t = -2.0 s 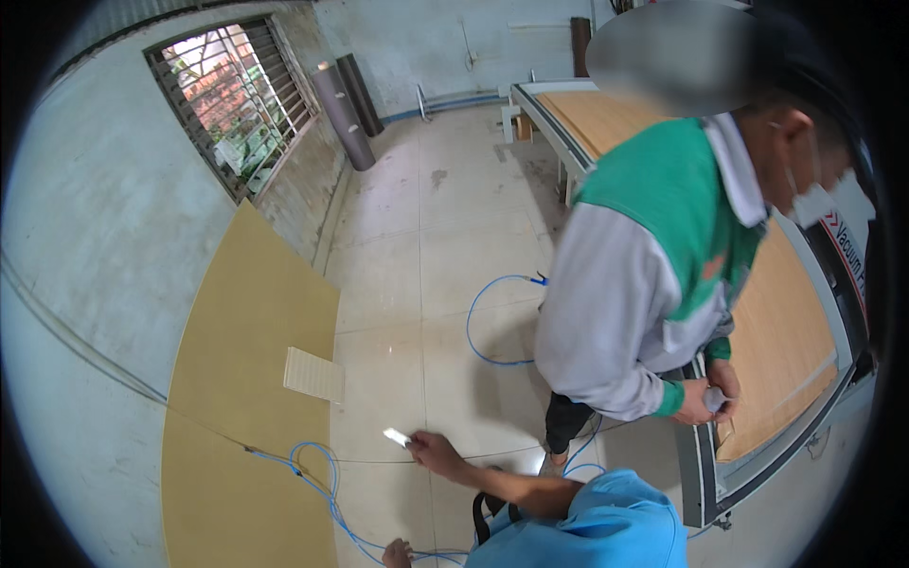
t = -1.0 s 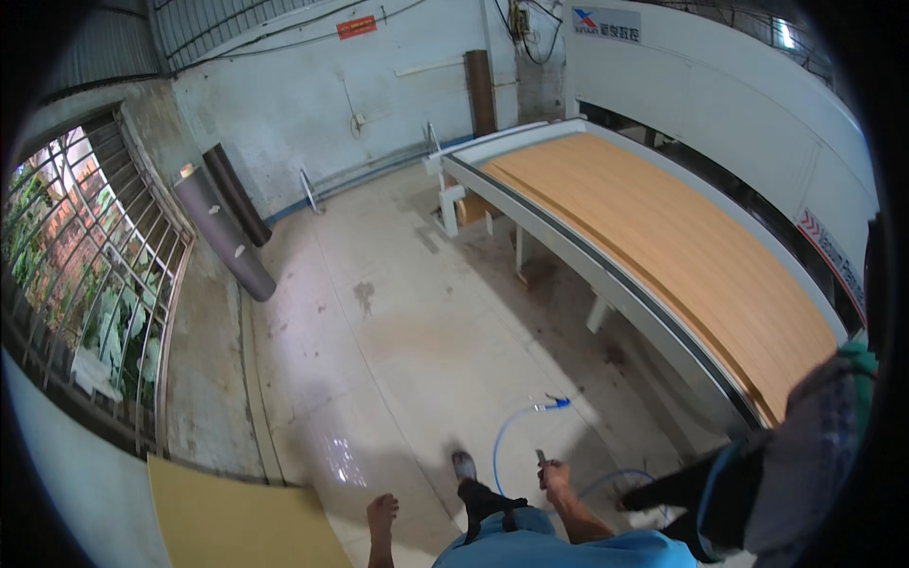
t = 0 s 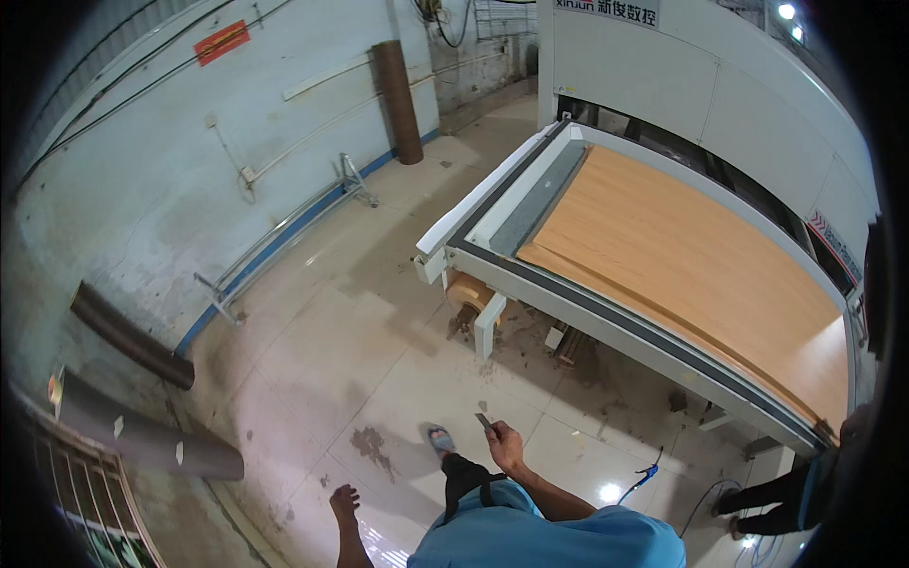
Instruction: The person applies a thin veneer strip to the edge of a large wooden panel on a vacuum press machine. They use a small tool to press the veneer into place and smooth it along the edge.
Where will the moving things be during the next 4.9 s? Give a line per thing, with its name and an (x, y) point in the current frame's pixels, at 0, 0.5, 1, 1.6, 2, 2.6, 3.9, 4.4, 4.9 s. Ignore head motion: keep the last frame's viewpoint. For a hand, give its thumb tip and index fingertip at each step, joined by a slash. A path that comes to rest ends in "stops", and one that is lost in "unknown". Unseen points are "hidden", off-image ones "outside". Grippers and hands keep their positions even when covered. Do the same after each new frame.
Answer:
small flat metal blade: (486, 423) (422, 262) (453, 220) (501, 173) (535, 187) (558, 184) (620, 151) (641, 171) (642, 172)
wide wood-grain veneer strip: hidden hidden hidden (659, 166) (659, 166) (659, 166) (646, 169) stops
left hand: (350, 489)/(351, 488) (338, 411)/(338, 418) (324, 259)/(324, 264) (447, 179)/(447, 186) (524, 138)/(526, 145) (569, 147)/(571, 152) (616, 171)/(617, 178) (619, 169)/(618, 174) (621, 164)/(620, 169)
right hand: (489, 430)/(490, 430) (421, 261)/(423, 265) (453, 215)/(451, 221) (502, 169)/(501, 173) (532, 187)/(527, 188) (555, 183)/(552, 184) (617, 149)/(622, 152) (640, 168)/(643, 173) (643, 170)/(645, 175)

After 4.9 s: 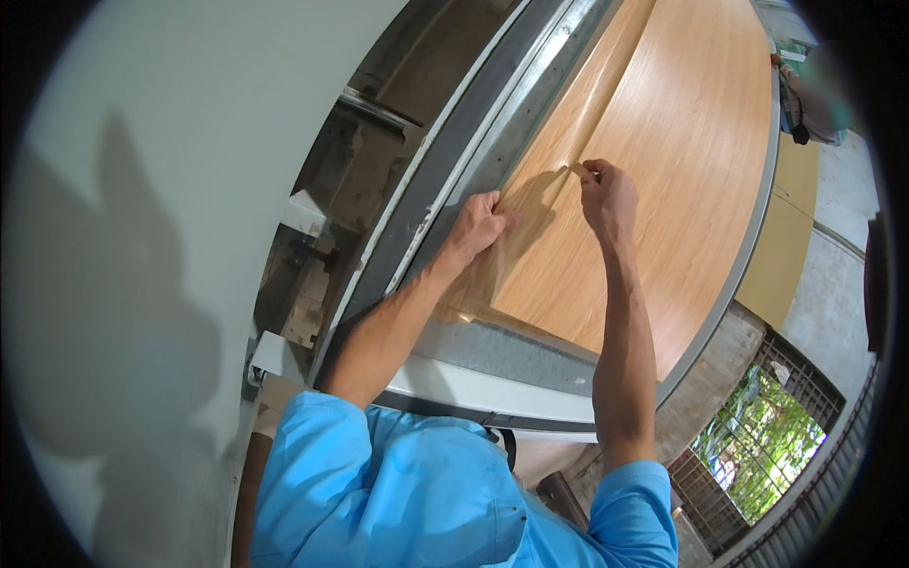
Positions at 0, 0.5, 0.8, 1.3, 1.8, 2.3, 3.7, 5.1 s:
small flat metal blade: (581, 172) (582, 169) (575, 176) (559, 209) (509, 288) (502, 292) (530, 332) (507, 297)
short wood-grain veneer strip: (557, 341) (557, 341) (557, 341) (557, 341) (557, 341) (557, 341) (582, 367) (536, 333)
wide wood-grain veneer strip: (550, 156) (548, 162) (550, 157) (542, 162) (535, 176) (528, 179) (512, 218) (512, 218)
left hand: (523, 219)/(515, 214) (523, 217)/(514, 211) (522, 215)/(514, 211) (520, 215)/(510, 211) (514, 218)/(500, 210) (474, 262)/(464, 248) (484, 303)/(475, 282) (492, 293)/(485, 292)
right hand: (588, 173)/(588, 167) (590, 168)/(588, 164) (578, 176)/(576, 174) (556, 208)/(555, 208) (511, 288)/(507, 285) (502, 296)/(500, 288) (533, 343)/(531, 331) (523, 304)/(518, 299)

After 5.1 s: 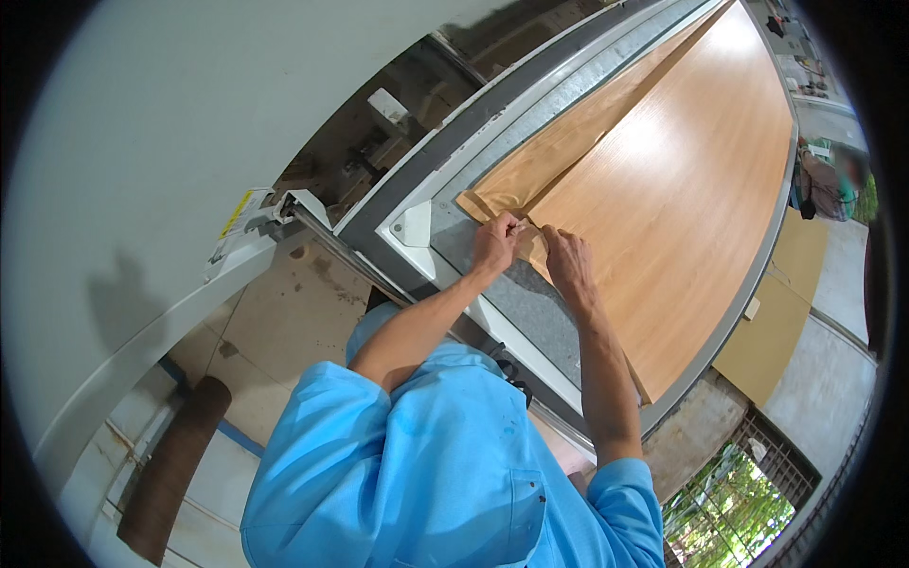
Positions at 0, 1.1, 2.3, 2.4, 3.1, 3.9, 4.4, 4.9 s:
small flat metal blade: (537, 231) hidden hidden hidden (603, 477) (626, 453) (664, 414) (678, 398)
short wood-grain veneer strip: (554, 281) (580, 340) (575, 353) (582, 364) (624, 420) hidden hidden hidden
long wood-grain veneer strip: hidden (715, 322) (715, 322) (715, 322) (715, 322) (748, 285) (741, 274) (739, 289)
left hand: (523, 226)/(516, 228) (442, 260)/(438, 256) (425, 418)/(410, 410) (443, 421)/(430, 412) (622, 371)/(629, 359) (609, 349)/(597, 348) (595, 353)/(585, 347) (603, 371)/(595, 367)
right hand: (550, 241)/(546, 236) (626, 369)/(627, 367) (634, 420)/(632, 417) (631, 425)/(630, 422) (602, 481)/(601, 478) (625, 457)/(623, 455) (665, 419)/(663, 415) (678, 402)/(676, 400)

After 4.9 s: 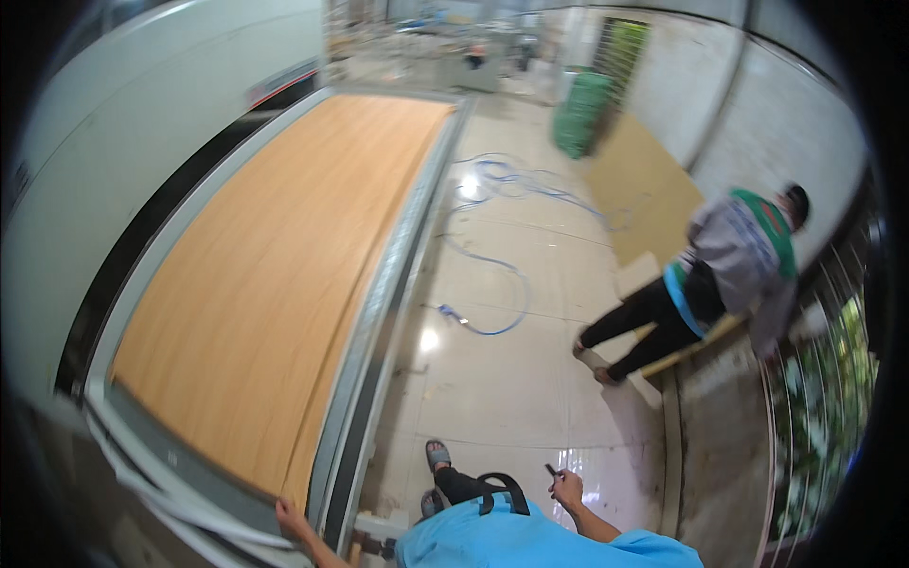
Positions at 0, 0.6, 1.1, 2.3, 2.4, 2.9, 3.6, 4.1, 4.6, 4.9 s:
small flat metal blade: (552, 471) (412, 334) (304, 442) (291, 493) (294, 487) (313, 415) (359, 298) hidden hidden hidden
long wood-grain veneer strip: (365, 291) (351, 317) (340, 340) (336, 346) (338, 328) (328, 427) (347, 373) (369, 306) (385, 276) (394, 253)
left hand: (282, 496)/(286, 498) (294, 506)/(295, 506) (297, 497)/(301, 500) (304, 497)/(299, 501) (303, 497)/(300, 501) (307, 502)/(299, 505) (326, 417)/(315, 417) (363, 364)/(353, 368) (359, 364)/(350, 366) (409, 249)/(398, 241)
right hand: (557, 477)/(554, 477) (420, 337)/(416, 336) (312, 434)/(306, 434) (297, 484)/(295, 482) (300, 473)/(296, 473) (319, 406)/(314, 411) (366, 293)/(368, 291) (388, 241)/(391, 238) (409, 205)/(405, 205) (414, 194)/(414, 192)

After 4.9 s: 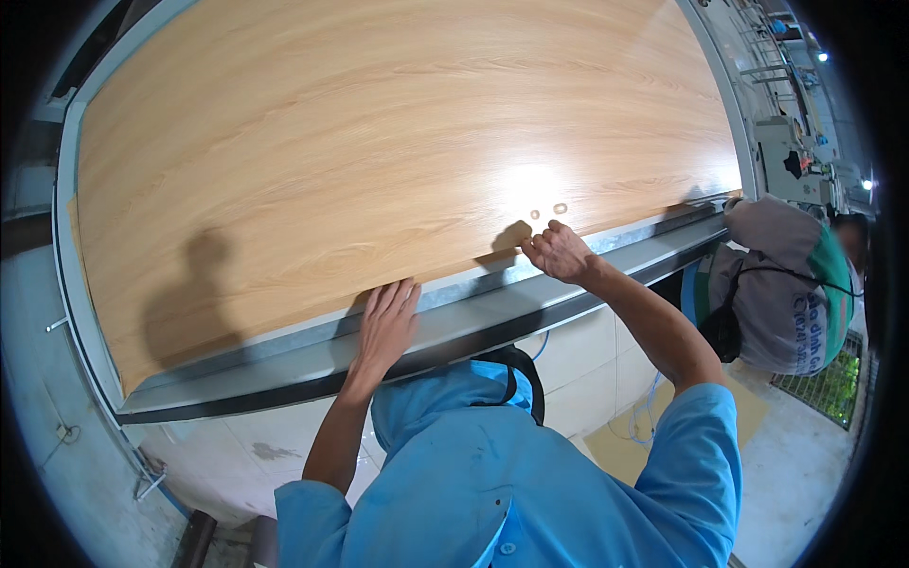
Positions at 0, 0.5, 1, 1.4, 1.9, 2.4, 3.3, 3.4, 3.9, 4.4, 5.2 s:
small flat metal blade: hidden hidden hidden hidden (551, 250) (524, 240) (503, 211) (502, 211) (497, 200) (236, 294) (227, 299)
long wood-grain veneer strip: (398, 290) (421, 279) (385, 295) (448, 293) (485, 288) (213, 365) stops
left hand: (410, 315)/(413, 290) (401, 303)/(405, 292) (418, 298)/(415, 286) (436, 308)/(432, 297) (469, 307)/(470, 284) (421, 258)/(419, 256) (390, 260)/(393, 257) (368, 264)/(372, 263) (285, 282)/(284, 279) (296, 278)/(297, 273) (263, 284)/(262, 283)
right hand: (532, 252)/(537, 249) (532, 257)/(532, 254) (564, 241)/(557, 233) (576, 236)/(570, 234) (562, 261)/(551, 250) (547, 238)/(541, 234) (525, 208)/(520, 208) (524, 210)/(517, 208) (511, 199)/(508, 199) (236, 288)/(229, 288) (220, 299)/(221, 295)

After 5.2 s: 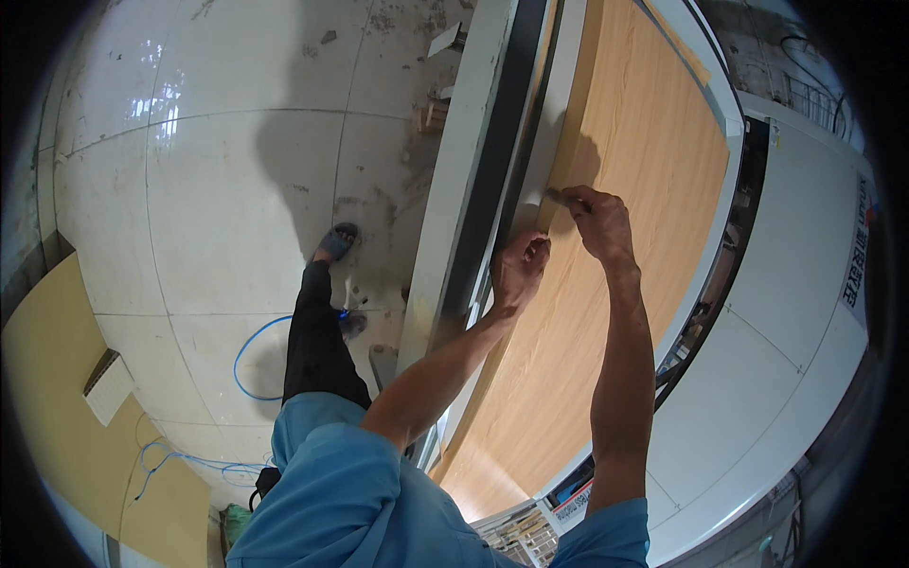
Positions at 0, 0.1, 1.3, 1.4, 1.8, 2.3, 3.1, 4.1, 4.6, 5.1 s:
small flat metal blade: (564, 200) (561, 206) (566, 185) (564, 188) (563, 197) (563, 198) (559, 208) (510, 333) (469, 408) (448, 452)
thin veneer sliver: hidden hidden hidden hidden hidden hidden (553, 214) (505, 280) (487, 300) (471, 358)
left hand: (546, 246)/(545, 240) (545, 243)/(543, 237) (558, 220)/(552, 215) (557, 218)/(552, 212) (556, 219)/(553, 213) (556, 219)/(553, 215) (551, 222)/(548, 216) (500, 288)/(502, 281) (488, 342)/(482, 337) (476, 378)/(462, 370)
right hand: (574, 202)/(568, 194) (572, 207)/(566, 199) (582, 192)/(574, 183) (579, 193)/(573, 182) (578, 200)/(572, 193) (577, 204)/(572, 193) (569, 214)/(564, 206) (518, 344)/(513, 335) (471, 419)/(470, 413) (446, 457)/(448, 455)

